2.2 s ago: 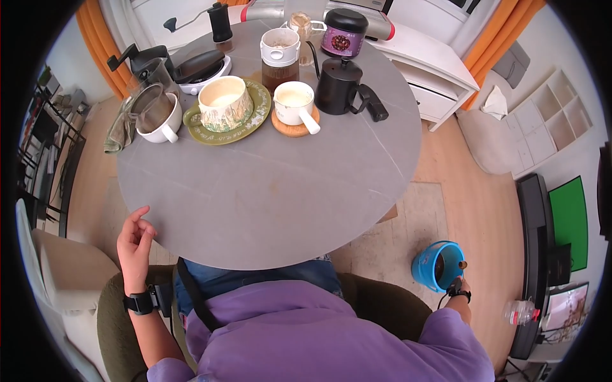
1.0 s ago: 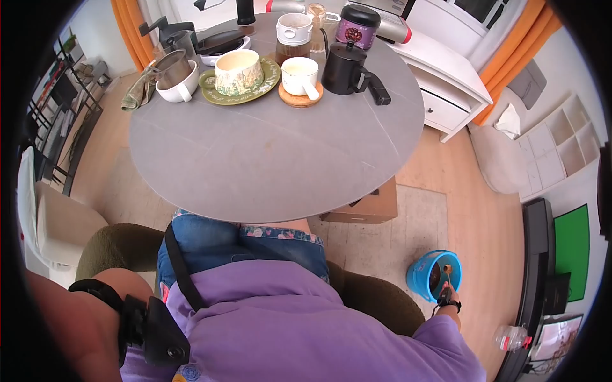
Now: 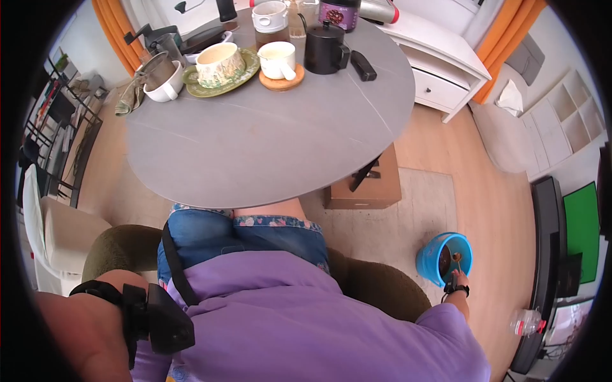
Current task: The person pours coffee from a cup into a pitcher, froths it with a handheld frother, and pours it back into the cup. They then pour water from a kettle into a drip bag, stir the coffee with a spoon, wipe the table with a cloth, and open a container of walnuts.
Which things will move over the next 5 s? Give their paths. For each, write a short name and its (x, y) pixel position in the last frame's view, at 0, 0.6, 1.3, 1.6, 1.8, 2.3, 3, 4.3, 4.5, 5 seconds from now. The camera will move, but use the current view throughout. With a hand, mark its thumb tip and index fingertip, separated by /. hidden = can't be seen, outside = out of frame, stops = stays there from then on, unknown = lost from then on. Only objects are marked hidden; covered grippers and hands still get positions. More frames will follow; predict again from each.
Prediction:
gold long-handled spoon: (458, 264) (465, 262) (476, 262) (506, 210) (513, 121) (320, 0) (295, 13) (293, 10) (292, 10) outside
right hand: (461, 272)/(458, 269) (466, 268)/(468, 264) (473, 269)/(471, 265) (504, 229)/(501, 221) (518, 150)/(512, 138) outside outside outside outside outside

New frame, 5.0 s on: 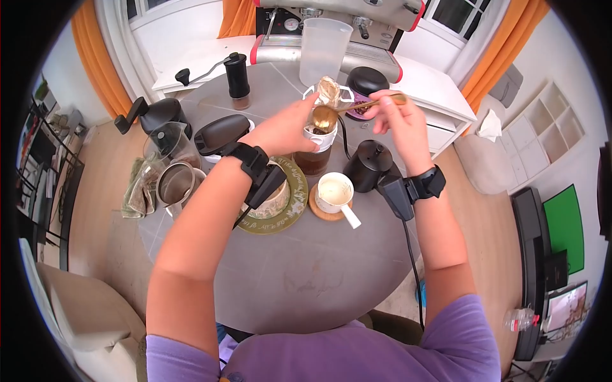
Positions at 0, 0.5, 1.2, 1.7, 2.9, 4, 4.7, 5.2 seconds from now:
gold long-handled spoon: (358, 106) (345, 126) (287, 184) (265, 195) stops
black gooseneck kettle: (368, 165) (368, 165) (368, 165) (368, 165) (368, 165) (416, 152) (409, 131) (402, 123)
left hand: (315, 146)/(315, 94) (272, 184)/(275, 141) (236, 217)/(227, 192) (234, 207)/(234, 203) (234, 209)/(235, 203) (238, 214)/(235, 203) stops
right hand: (380, 103)/(368, 102) (358, 121)/(353, 120) (289, 196)/(290, 189) (316, 179)/(315, 140) (328, 136)/(335, 98) (455, 151)/(446, 167) (441, 110)/(444, 130) (433, 98)/(438, 120)

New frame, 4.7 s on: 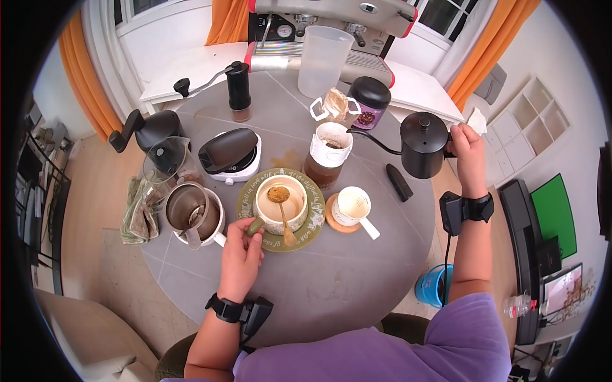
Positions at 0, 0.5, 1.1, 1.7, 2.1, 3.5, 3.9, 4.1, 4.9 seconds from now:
black gooseneck kettle: (423, 145) (418, 137) (423, 132) (417, 138) (418, 133) (423, 138) (417, 130) (424, 134) (412, 142)
right hand: (452, 125)/(454, 143) (446, 115)/(449, 135) (448, 111)/(452, 130) (444, 116)/(449, 135) (446, 112)/(449, 131) (451, 113)/(456, 134) (446, 107)/(450, 127) (452, 110)/(456, 130) (445, 124)/(443, 139)

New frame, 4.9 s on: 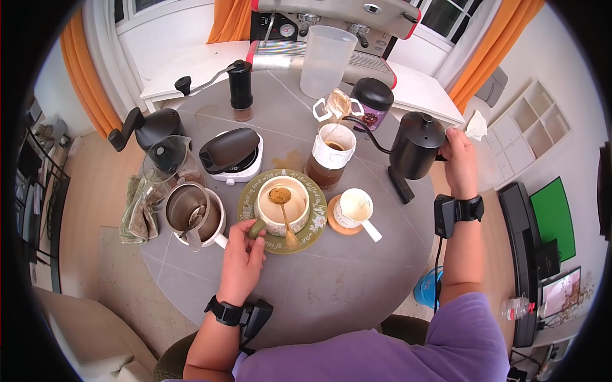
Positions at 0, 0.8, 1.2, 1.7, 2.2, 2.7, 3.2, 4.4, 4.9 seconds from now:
gold long-handled spoon: (285, 214) (285, 214) (285, 214) (285, 214) (285, 214) (285, 214) (285, 214) (383, 144) (363, 136)
black gooseneck kettle: (417, 145) (388, 170) (380, 167) (373, 177) stops
white coffee dripper with filter: (334, 144) (334, 144) (334, 144) (334, 144) (336, 144) (337, 145) (338, 143) (349, 149) (343, 144)
left hand: (261, 240)/(254, 225) (260, 240)/(254, 223) (261, 240)/(254, 223) (262, 241)/(254, 223) (262, 241)/(254, 224) (262, 241)/(254, 224) (261, 241)/(254, 223) (297, 184)/(285, 133) (338, 165)/(333, 114)
right hand: (449, 128)/(446, 143) (417, 165)/(414, 178) (408, 165)/(403, 177) (406, 164)/(414, 151) (338, 163)/(337, 117) (342, 163)/(338, 119) (340, 161)/(339, 118) (400, 151)/(394, 156) (380, 136)/(374, 131)

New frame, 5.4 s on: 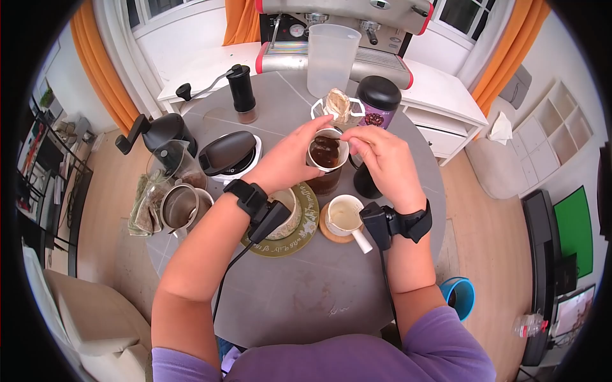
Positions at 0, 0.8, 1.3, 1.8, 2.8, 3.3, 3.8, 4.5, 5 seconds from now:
gold long-handled spoon: (345, 141) (336, 150) (345, 148) (346, 149) (340, 155) (345, 152) (347, 149) (352, 147) (351, 144)
right hand: (353, 142)/(349, 138) (346, 151)/(342, 146) (352, 149)/(349, 143) (353, 149)/(349, 144) (352, 157)/(349, 149) (353, 154)/(351, 147) (357, 152)/(354, 145) (365, 150)/(358, 145) (364, 146)/(358, 143)

